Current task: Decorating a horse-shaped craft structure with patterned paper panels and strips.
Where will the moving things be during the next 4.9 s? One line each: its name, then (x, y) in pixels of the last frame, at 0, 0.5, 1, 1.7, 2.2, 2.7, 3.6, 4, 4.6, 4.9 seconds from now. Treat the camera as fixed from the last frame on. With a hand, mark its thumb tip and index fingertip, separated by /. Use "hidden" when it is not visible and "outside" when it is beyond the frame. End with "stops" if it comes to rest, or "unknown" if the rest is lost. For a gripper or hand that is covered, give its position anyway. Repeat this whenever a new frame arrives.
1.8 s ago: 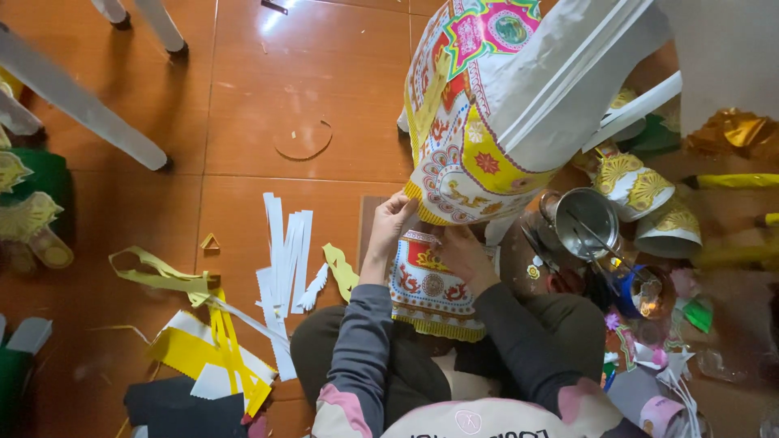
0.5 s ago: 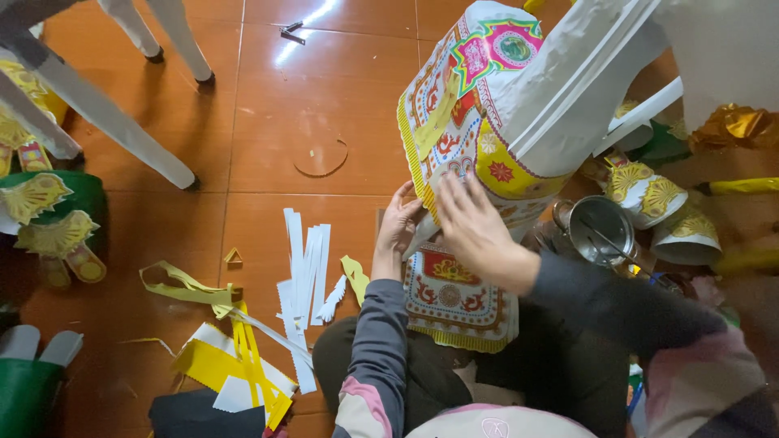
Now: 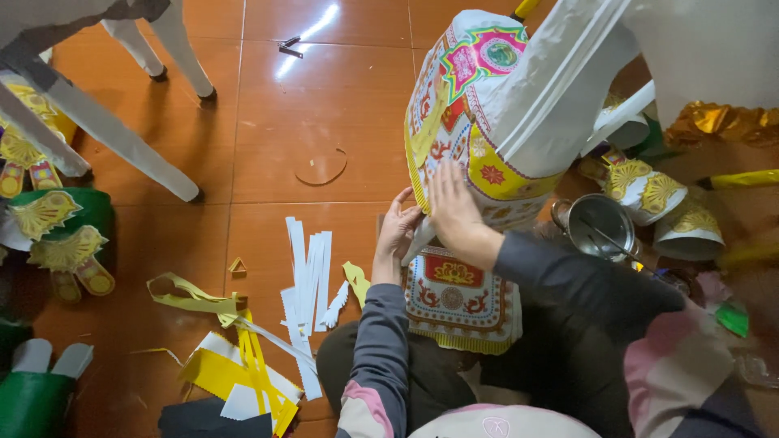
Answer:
white paper horse with patterned panels: (536, 103) (533, 111) (527, 127) (587, 120) (591, 125) (591, 125) (628, 141) (632, 133) (631, 130) (652, 138)
thin dark glue brush: hidden hidden (641, 262) (641, 262) (605, 258) (622, 277) outside outside outside outside
left hand: (422, 208)/(410, 189) (405, 239)/(405, 212) (431, 234)/(420, 220) (519, 187)/(485, 144) (433, 232)/(422, 215) (460, 240)/(447, 221) outside/(679, 24) outside/(673, 26) outside/(678, 21) outside/(724, 38)
right hand: (428, 224)/(427, 187) (512, 275)/(520, 269) (516, 232)/(528, 209) (523, 233)/(531, 218) (571, 252)/(577, 243) (614, 266)/(608, 265) outside (766, 122)/(778, 100) (755, 80)/outside outside

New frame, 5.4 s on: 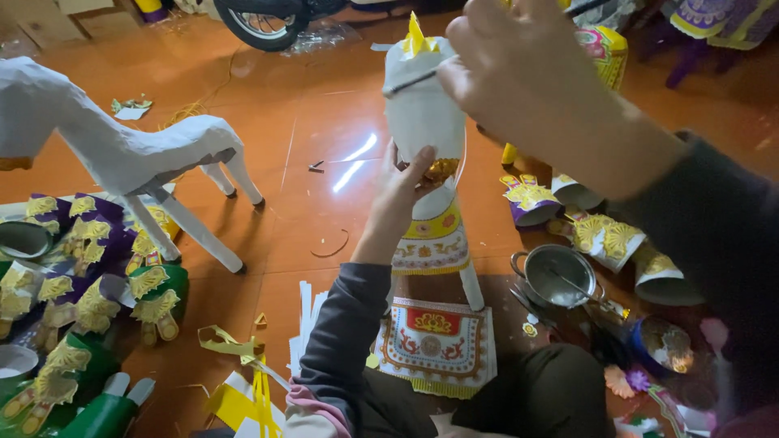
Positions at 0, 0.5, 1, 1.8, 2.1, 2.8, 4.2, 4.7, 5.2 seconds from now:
white paper horse with patterned panels: (428, 176) (426, 176) (454, 187) (450, 180) (442, 185) (436, 161) (434, 165) (441, 165) (443, 160)
thin dark glue brush: (444, 71) (560, 239) (595, 289) (553, 302) (553, 217) (424, 210) (500, 206) (493, 206) (495, 183)
left hand: (431, 150)/(419, 131) (428, 150)/(415, 131) (416, 168)/(418, 152) (398, 229)/(411, 219) (399, 190)/(424, 181) (372, 169)/(423, 161) (366, 169)/(415, 163) (367, 173)/(414, 169) (373, 174)/(418, 167)
right hand: (473, 63)/(479, 86) (550, 89)/(541, 76) (573, 303)/(563, 304) (537, 313)/(527, 310) (536, 253)/(531, 244) (431, 251)/(426, 244) (476, 246)/(464, 248) (465, 256)/(460, 251) (484, 214)/(477, 209)

